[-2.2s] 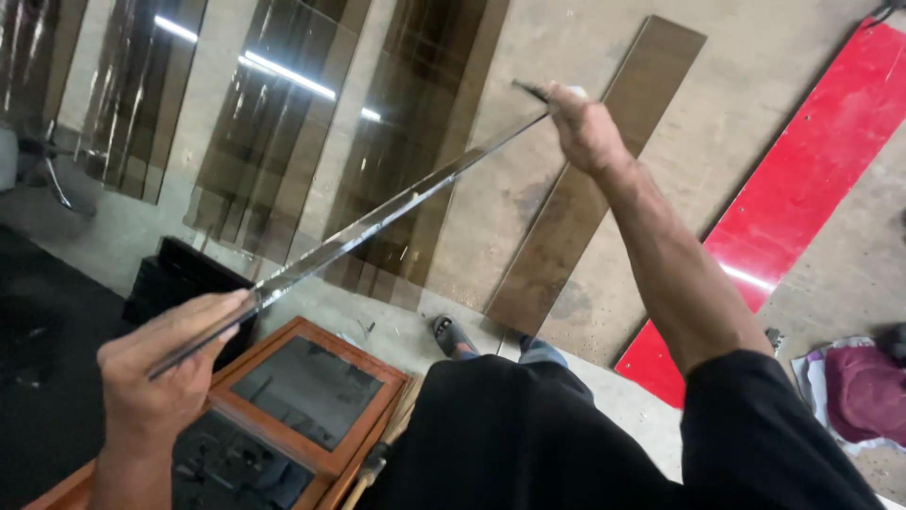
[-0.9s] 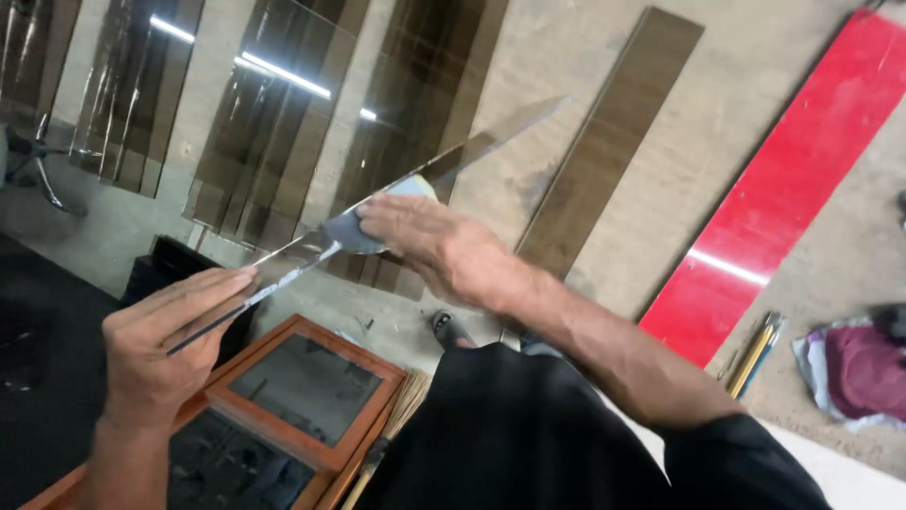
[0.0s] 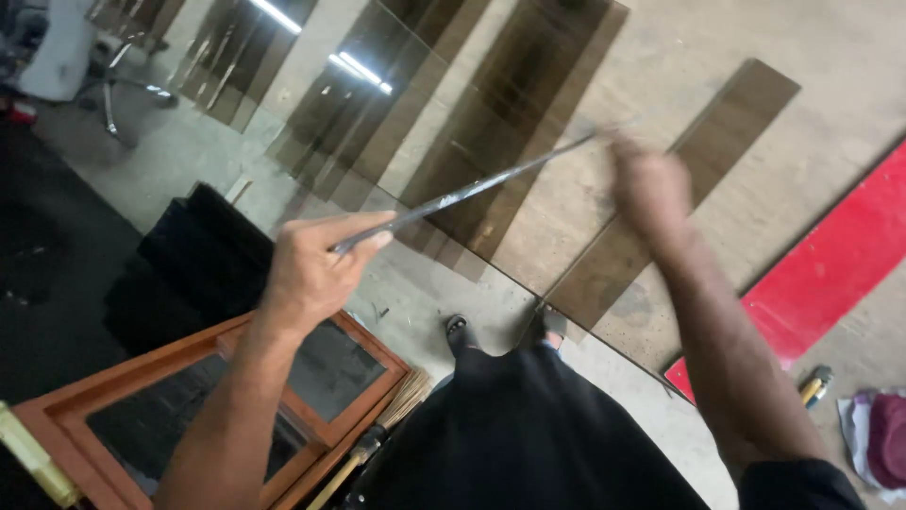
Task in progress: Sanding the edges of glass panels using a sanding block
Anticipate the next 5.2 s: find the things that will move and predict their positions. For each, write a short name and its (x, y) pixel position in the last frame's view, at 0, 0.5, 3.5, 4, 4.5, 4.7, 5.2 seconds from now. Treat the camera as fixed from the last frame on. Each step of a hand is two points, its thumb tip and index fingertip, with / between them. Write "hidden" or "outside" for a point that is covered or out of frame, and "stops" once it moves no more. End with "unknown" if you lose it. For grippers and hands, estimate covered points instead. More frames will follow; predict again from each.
grey-blue sanding block: (612, 132) (376, 139) (557, 89) (585, 89) (498, 108) (276, 176) (400, 137)
long tinted glass panel: (467, 191) (489, 141) (450, 151) (450, 157) (389, 174) (398, 174) (348, 192)
left hand: (380, 232)/(395, 223) (386, 207)/(378, 222) (295, 163)/(294, 166) (280, 174)/(281, 174) (282, 193)/(284, 191) (277, 201)/(273, 201) (283, 207)/(285, 205)
right hand: (605, 139)/(600, 124) (382, 190)/(350, 161) (560, 104)/(540, 86) (584, 108)/(583, 86) (487, 148)/(470, 110) (457, 164)/(433, 135) (389, 140)/(384, 153)

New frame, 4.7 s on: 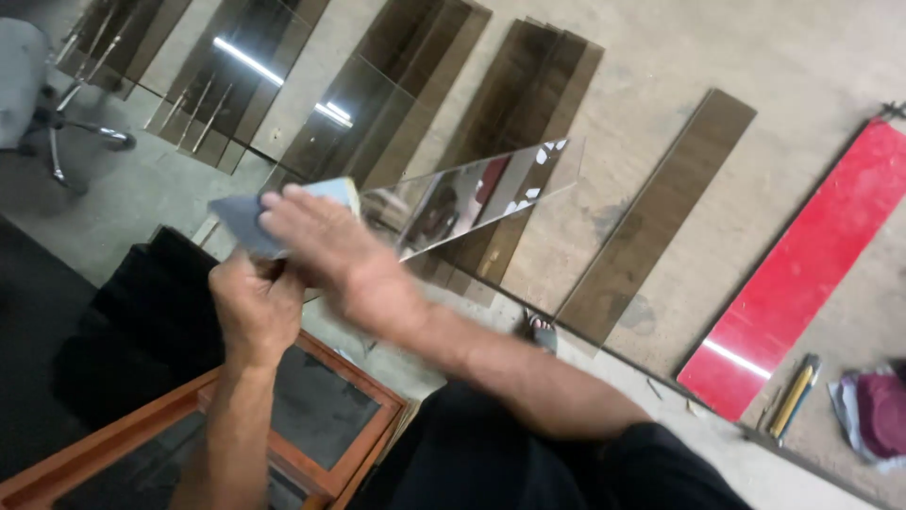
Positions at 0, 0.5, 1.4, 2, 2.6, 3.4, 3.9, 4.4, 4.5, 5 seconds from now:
grey-blue sanding block: (286, 217) (427, 174) (307, 272) (604, 169) (611, 168) (352, 304) (466, 236) (649, 143) (637, 127) (389, 180)
long tinted glass panel: (425, 210) (406, 223) (427, 232) (452, 228) (474, 232) (448, 249) (446, 242) (452, 220) (450, 213) (471, 200)
left hand: (304, 243)/(300, 244) (315, 250)/(315, 248) (311, 281)/(306, 275) (347, 274)/(347, 256) (351, 293)/(354, 268) (367, 300)/(359, 289) (344, 294)/(342, 278) (323, 269)/(320, 256) (328, 255)/(332, 246) (348, 237)/(335, 234)
right hand: (468, 194)/(443, 168) (418, 177)/(407, 190) (347, 292)/(309, 265) (596, 184)/(579, 168) (618, 177)/(596, 155) (397, 311)/(360, 291) (466, 265)/(440, 238) (652, 158)/(640, 150) (647, 146)/(633, 131) (403, 215)/(380, 183)

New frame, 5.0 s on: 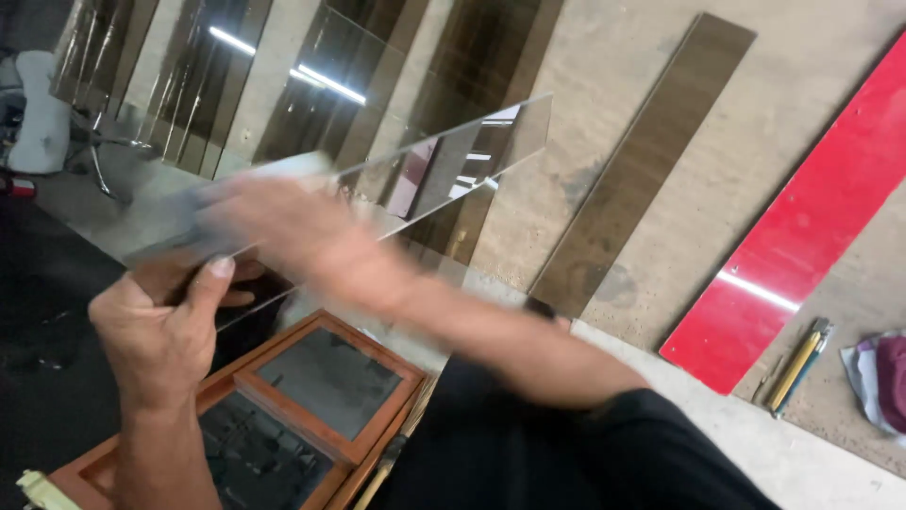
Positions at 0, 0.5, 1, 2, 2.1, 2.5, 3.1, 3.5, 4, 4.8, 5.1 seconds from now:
grey-blue sanding block: (255, 195) (673, 128) (749, 280) (730, 264) (722, 263) (702, 249) (522, 129) (566, 98) (567, 73) (396, 205) (356, 250)
long tinted glass panel: (371, 198) (367, 239) (588, 153) (635, 174) stops
long tinted glass panel: hidden hidden hidden (455, 144) (455, 144) (495, 132) (432, 200) (424, 205) (425, 203) (391, 253) (376, 273)
left hand: (225, 255)/(218, 253) (238, 318)/(248, 306) (481, 250)/(485, 246) (468, 291)/(470, 321) (441, 278)/(443, 299) (433, 252)/(444, 269) (351, 277)/(345, 260) (309, 282)/(313, 272) (295, 293)/(298, 280) (326, 298)/(326, 291) (327, 310)/(327, 301)
right hand: (292, 224)/(227, 204) (668, 144)/(672, 106) (762, 293)/(749, 285) (746, 282)/(735, 266) (737, 278)/(725, 266) (718, 257)/(705, 265) (549, 160)/(530, 131) (512, 137)/(497, 115) (574, 93)/(573, 70) (382, 244)/(361, 213) (340, 286)/(317, 267)

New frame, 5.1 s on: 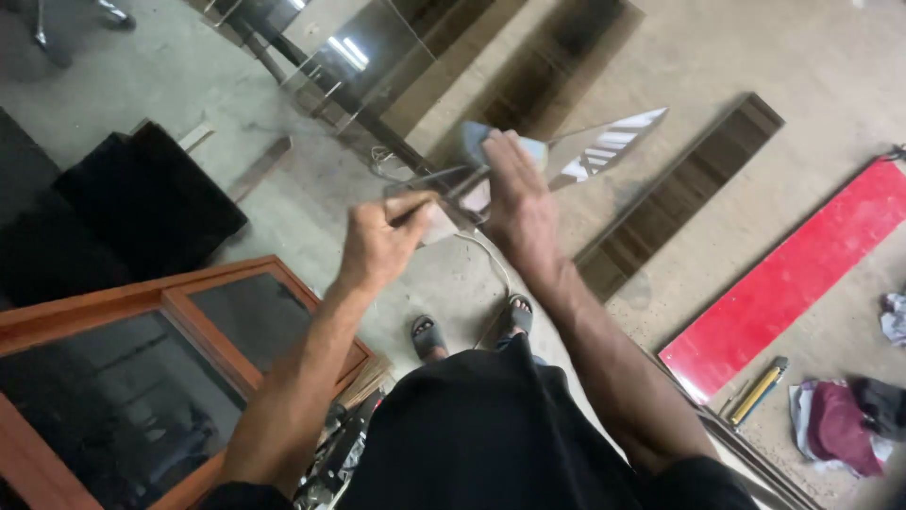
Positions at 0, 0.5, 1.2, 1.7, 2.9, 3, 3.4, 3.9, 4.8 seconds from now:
grey-blue sanding block: (503, 147) (407, 236) (535, 182) (611, 162) (478, 201) (494, 198) (522, 169) (638, 154) (671, 230)
long tinted glass panel: (524, 173) (517, 194) (555, 172) (628, 143) (622, 151) (620, 155) (614, 144) (634, 131) hidden
left hand: (433, 206)/(435, 197) (423, 239)/(423, 228) (448, 230)/(455, 206) (458, 213)/(472, 189) (454, 214)/(457, 202) (452, 213)/(458, 201) (454, 198)/(455, 187) (445, 192)/(457, 177) unknown
right hand: (461, 183)/(457, 152) (453, 240)/(423, 207) (533, 227)/(513, 188) (634, 189)/(627, 160) (525, 243)/(501, 217) (516, 222)/(482, 198) (539, 199)/(518, 172) (651, 174)/(640, 149) (697, 230)/(687, 225)

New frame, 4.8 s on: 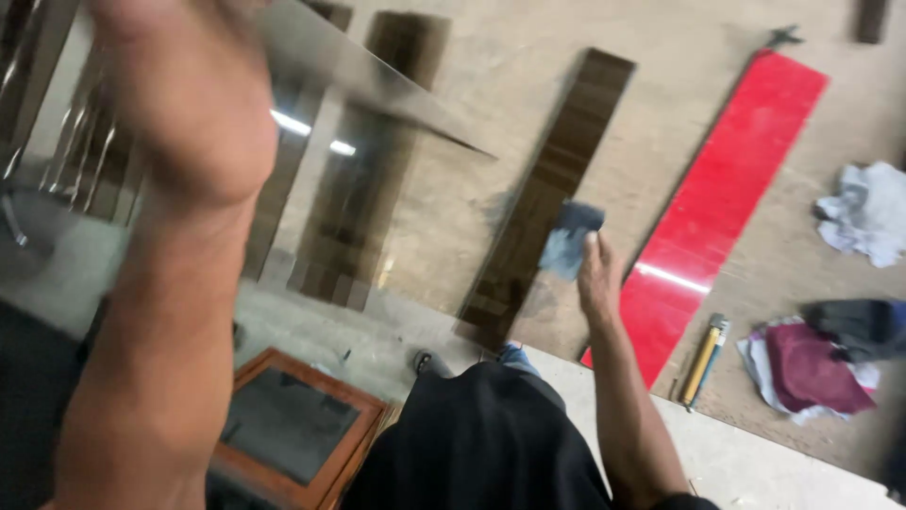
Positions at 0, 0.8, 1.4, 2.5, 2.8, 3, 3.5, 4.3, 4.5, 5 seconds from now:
grey-blue sanding block: (571, 238) (530, 199) (395, 164) (261, 282) (213, 312) (162, 370) (173, 388) (434, 235) (459, 216) (486, 188)
long tinted glass panel: hidden (255, 162) (285, 269) (254, 330) (244, 331) (246, 324) (249, 345) (259, 358) (288, 338) (299, 334)
right hand: (592, 233)/(589, 224) (538, 203)/(535, 217) (394, 181)/(366, 166) (261, 327)/(230, 307) (291, 314)/(252, 293) (204, 377)/(163, 359) (184, 419)/(153, 405) (440, 260)/(420, 243) (466, 239)/(450, 223) (499, 201)/(488, 188)

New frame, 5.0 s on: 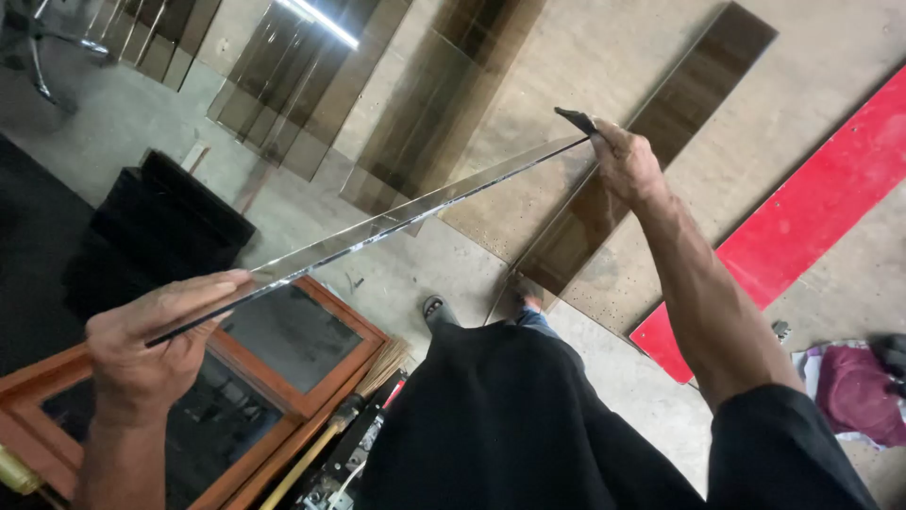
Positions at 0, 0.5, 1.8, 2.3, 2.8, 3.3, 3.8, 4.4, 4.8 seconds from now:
grey-blue sanding block: (582, 123) (402, 214) (639, 160) (629, 192) (581, 119) (21, 160) (561, 46) (705, 245) (741, 270)
long tinted glass panel: (385, 224) (370, 229) (348, 108) (362, 50) outside (288, 164) (283, 198) (571, 118) (615, 151)
left hand: (240, 302)/(241, 286) (232, 296)/(235, 282) (173, 127)/outside unknown
right hand: (593, 141)/(583, 124) (469, 235)/(447, 223) (649, 167)/(643, 168) (640, 199)/(627, 198) (590, 136)/(585, 152) (85, 225)/outside (566, 67)/(568, 50) (717, 260)/(710, 248) (754, 283)/(741, 279)

